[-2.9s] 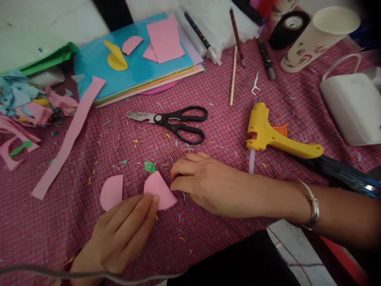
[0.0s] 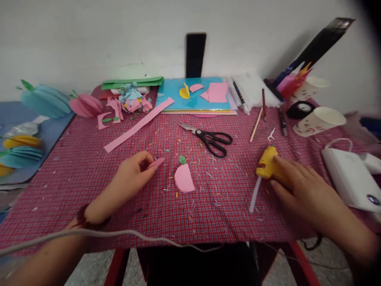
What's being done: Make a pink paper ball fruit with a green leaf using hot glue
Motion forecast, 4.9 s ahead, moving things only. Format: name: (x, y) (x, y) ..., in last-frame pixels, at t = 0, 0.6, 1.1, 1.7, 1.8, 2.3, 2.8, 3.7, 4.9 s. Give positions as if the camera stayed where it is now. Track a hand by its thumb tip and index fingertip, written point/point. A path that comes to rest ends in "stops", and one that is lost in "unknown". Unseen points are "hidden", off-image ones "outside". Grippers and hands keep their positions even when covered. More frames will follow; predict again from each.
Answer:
yellow hot glue gun: (271, 164) (282, 161) (232, 182) (218, 175) (218, 174) (219, 172) (226, 183) (213, 174) (215, 178)
pink folded paper semicircle: (156, 164) (174, 156) hidden hidden hidden hidden hidden hidden hidden
left hand: (157, 162)/(152, 167) (167, 165)/(176, 162) (186, 221)/(187, 213) (185, 210)/(184, 209) (184, 209)/(183, 206) (184, 206)/(184, 207) (182, 212)/(183, 210) (183, 213)/(184, 213) (184, 208)/(183, 211)
right hand: (269, 179)/(267, 158) (285, 174)/(291, 162) (221, 191)/(226, 187) (208, 183)/(218, 181) (207, 182)/(218, 181) (207, 180)/(222, 181) (216, 193)/(231, 189) (202, 184)/(217, 182) (203, 188)/(220, 184)

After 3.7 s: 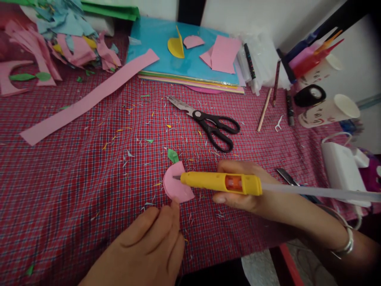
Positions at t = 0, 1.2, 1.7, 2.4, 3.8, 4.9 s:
yellow hot glue gun: (223, 183) (224, 187) (226, 185) (213, 161) (210, 233) (278, 160)
left hand: (180, 245)/(178, 234) (181, 239)/(177, 232) (169, 249)/(173, 236) (168, 251)/(173, 236) (181, 240)/(180, 230) (123, 196)/(138, 202)
right hand: (208, 199)/(226, 192) (210, 206)/(230, 195) (210, 203)/(228, 194) (204, 171)/(215, 180) (216, 204)/(219, 218) (264, 170)/(271, 161)

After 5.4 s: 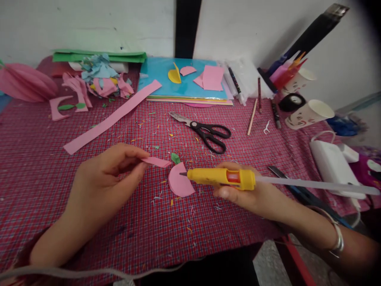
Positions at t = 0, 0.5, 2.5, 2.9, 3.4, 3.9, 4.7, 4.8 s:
yellow hot glue gun: (223, 177) (216, 176) (258, 159) stops
pink folded paper semicircle: (156, 162) (160, 165) (172, 188) (189, 186) (192, 188) (191, 185) (172, 180) (175, 180)
pink folded paper semicircle: hidden hidden hidden hidden (177, 192) (120, 175) stops
left hand: (147, 164)/(149, 158) (147, 164)/(154, 164) (144, 194)/(166, 185) (163, 194)/(184, 184) (183, 213)/(200, 203) (167, 221)/(181, 208) (157, 213)/(174, 197) (158, 213)/(175, 199)
right hand: (213, 192)/(214, 186) (205, 189)/(212, 181) (203, 178)/(197, 183) (196, 194)/(208, 204) (196, 206)/(207, 210) (194, 184)/(206, 192) (199, 183)/(187, 183) (199, 183)/(188, 183)

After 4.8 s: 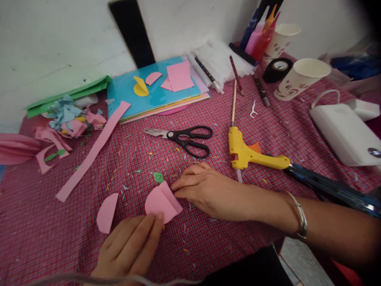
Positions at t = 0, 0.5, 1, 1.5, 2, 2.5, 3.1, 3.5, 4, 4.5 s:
pink folded paper semicircle: (160, 204) (160, 203) (163, 202) (165, 201) (166, 201) (166, 200) (167, 200) stops
pink folded paper semicircle: (107, 213) (107, 213) (107, 213) (107, 213) (107, 213) (107, 213) (107, 213) (107, 213) (106, 216) (130, 228)
left hand: (143, 248)/(163, 224) (143, 249)/(160, 223) (149, 249)/(163, 221) (150, 235)/(165, 218) (152, 236)/(165, 219) unknown
right hand: (186, 199)/(176, 202) (184, 201)/(178, 203) (185, 198)/(173, 198) (185, 197)/(171, 194) (186, 199)/(172, 197) (187, 198)/(174, 199) (186, 203)/(171, 202) (186, 209)/(168, 207) (183, 205)/(168, 208) (254, 165)/(242, 141)

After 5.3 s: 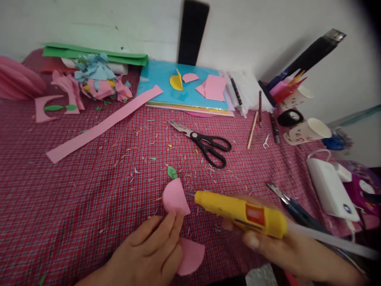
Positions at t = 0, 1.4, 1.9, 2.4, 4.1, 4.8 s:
yellow hot glue gun: (241, 212) (227, 200) (235, 208) (230, 205) (217, 221) (254, 189)
pink folded paper semicircle: (190, 257) (190, 257) (190, 257) (190, 257) (190, 257) (188, 283)
left hand: (172, 252)/(178, 244) (177, 252)/(182, 244) (174, 262)/(183, 247) (176, 263)/(183, 247) (175, 261)/(180, 247) (166, 278)/(177, 261)
right hand: (241, 237)/(229, 223) (221, 220)/(218, 208) (234, 230)/(223, 212) (226, 225)/(216, 208) (207, 231)/(203, 220) (245, 199)/(243, 172)

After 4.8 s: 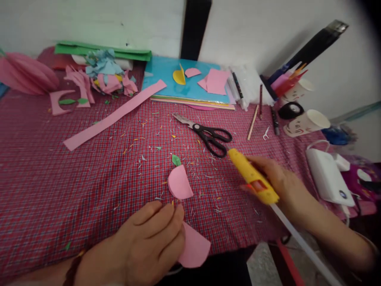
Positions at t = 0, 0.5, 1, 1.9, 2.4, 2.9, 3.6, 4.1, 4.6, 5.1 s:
yellow hot glue gun: (253, 176) (264, 150) stops
pink folded paper semicircle: (193, 246) (181, 198) (188, 203) (167, 171) (173, 173) (168, 175) (168, 179) (175, 187) (179, 183) (183, 180)
left hand: (174, 241)/(183, 232) (154, 195)/(167, 192) (177, 242)/(183, 228) (130, 189)/(158, 179) (144, 189)/(167, 182) (147, 183)/(158, 173) (154, 194)/(161, 192) (146, 217)/(165, 203) unknown
right hand: (245, 184)/(242, 160) (268, 161)/(269, 146) (188, 198)/(200, 202) (204, 181)/(194, 185) (198, 181)/(188, 183) (203, 178)/(194, 180) (201, 181)/(193, 184) (201, 184)/(192, 187) (199, 185)/(189, 186) (198, 184)/(188, 185)

